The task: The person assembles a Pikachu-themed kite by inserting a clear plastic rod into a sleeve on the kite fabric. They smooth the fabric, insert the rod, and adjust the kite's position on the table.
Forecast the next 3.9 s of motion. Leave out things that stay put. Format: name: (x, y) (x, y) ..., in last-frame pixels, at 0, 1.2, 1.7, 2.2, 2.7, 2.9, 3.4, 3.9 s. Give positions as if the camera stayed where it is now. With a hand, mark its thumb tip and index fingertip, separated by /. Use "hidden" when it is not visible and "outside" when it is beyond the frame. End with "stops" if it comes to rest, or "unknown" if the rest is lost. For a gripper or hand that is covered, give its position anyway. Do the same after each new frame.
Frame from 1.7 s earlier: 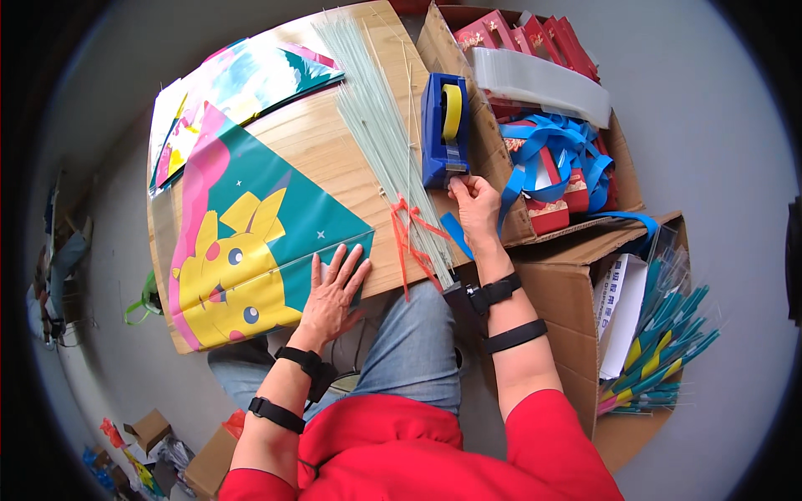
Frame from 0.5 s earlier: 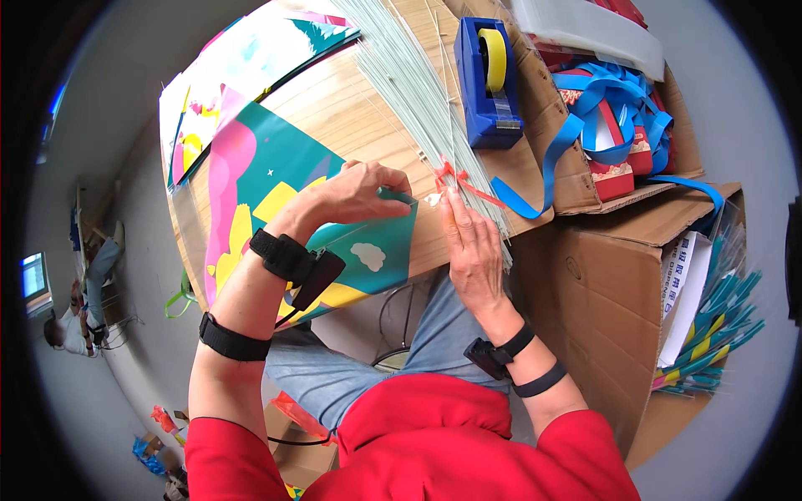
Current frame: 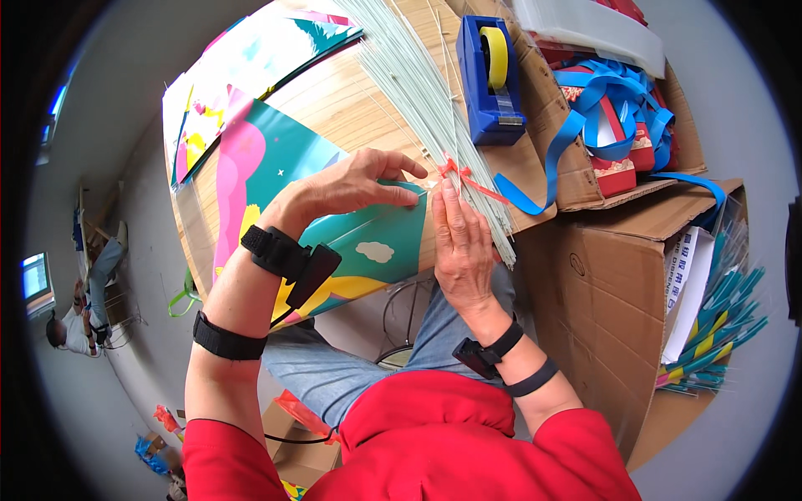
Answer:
Pikachu kite sheet: (298, 207) (298, 208) (299, 208) (298, 211) (300, 226) (290, 230) (274, 241) (260, 303)
left hand: (414, 201)/(420, 179) (413, 206)/(411, 202) (415, 201)/(414, 197) (413, 193)/(411, 186) (356, 167)/(344, 116) (294, 280)/(261, 252) (297, 335)/(299, 335) (288, 348)/(289, 327)
right hand: (446, 232)/(438, 193) (439, 189)/(429, 194) (427, 192)/(427, 188) (423, 189)/(425, 191) (425, 192)/(427, 201) (429, 198)/(429, 198) (438, 221)/(433, 219) (389, 392)/(374, 369)

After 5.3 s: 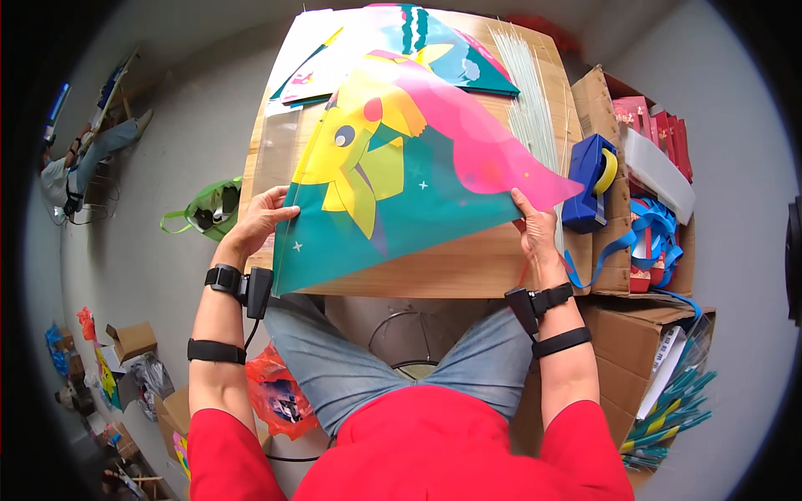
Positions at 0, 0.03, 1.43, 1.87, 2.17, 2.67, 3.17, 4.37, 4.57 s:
Pikachu kite sheet: (401, 169) (399, 173) (391, 199) (383, 198) stops
left hand: (297, 210)/(301, 192) (298, 211)/(301, 193) (333, 287)/(329, 253) (349, 303)/(345, 261) (351, 304)/(346, 262) (355, 309)/(342, 263) (334, 304)/(322, 260) (363, 331)/(373, 302) (363, 335)/(376, 308)
right hand: (514, 188)/(522, 177) (516, 194)/(523, 184) (520, 263)/(531, 261) (474, 276)/(482, 253) (482, 281)/(486, 262) (474, 279)/(480, 254) (450, 302)/(462, 254) (543, 245)/(546, 249) (551, 234)/(554, 234)

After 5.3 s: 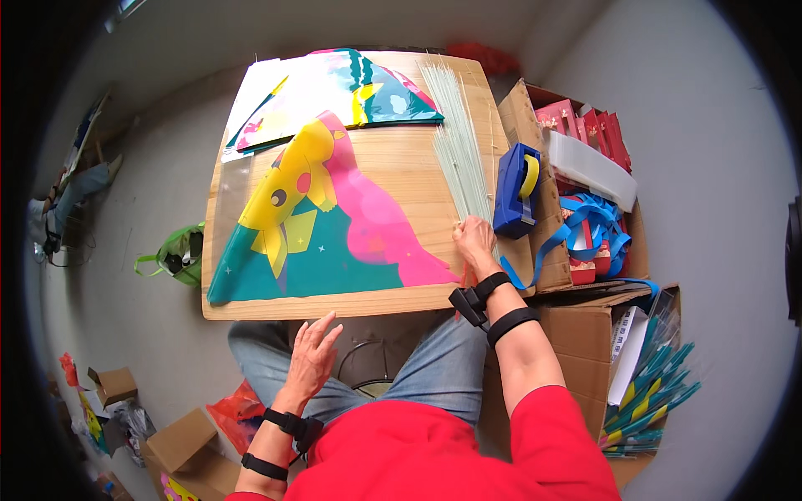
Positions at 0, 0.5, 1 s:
thin pale plastic rod: hidden (345, 262) (343, 283)
left hand: (332, 353)/(340, 327) (333, 344)/(336, 328) (338, 304)/(337, 285)
right hand: (462, 226)/(463, 228) (386, 264)/(385, 261) (371, 285)/(370, 281)

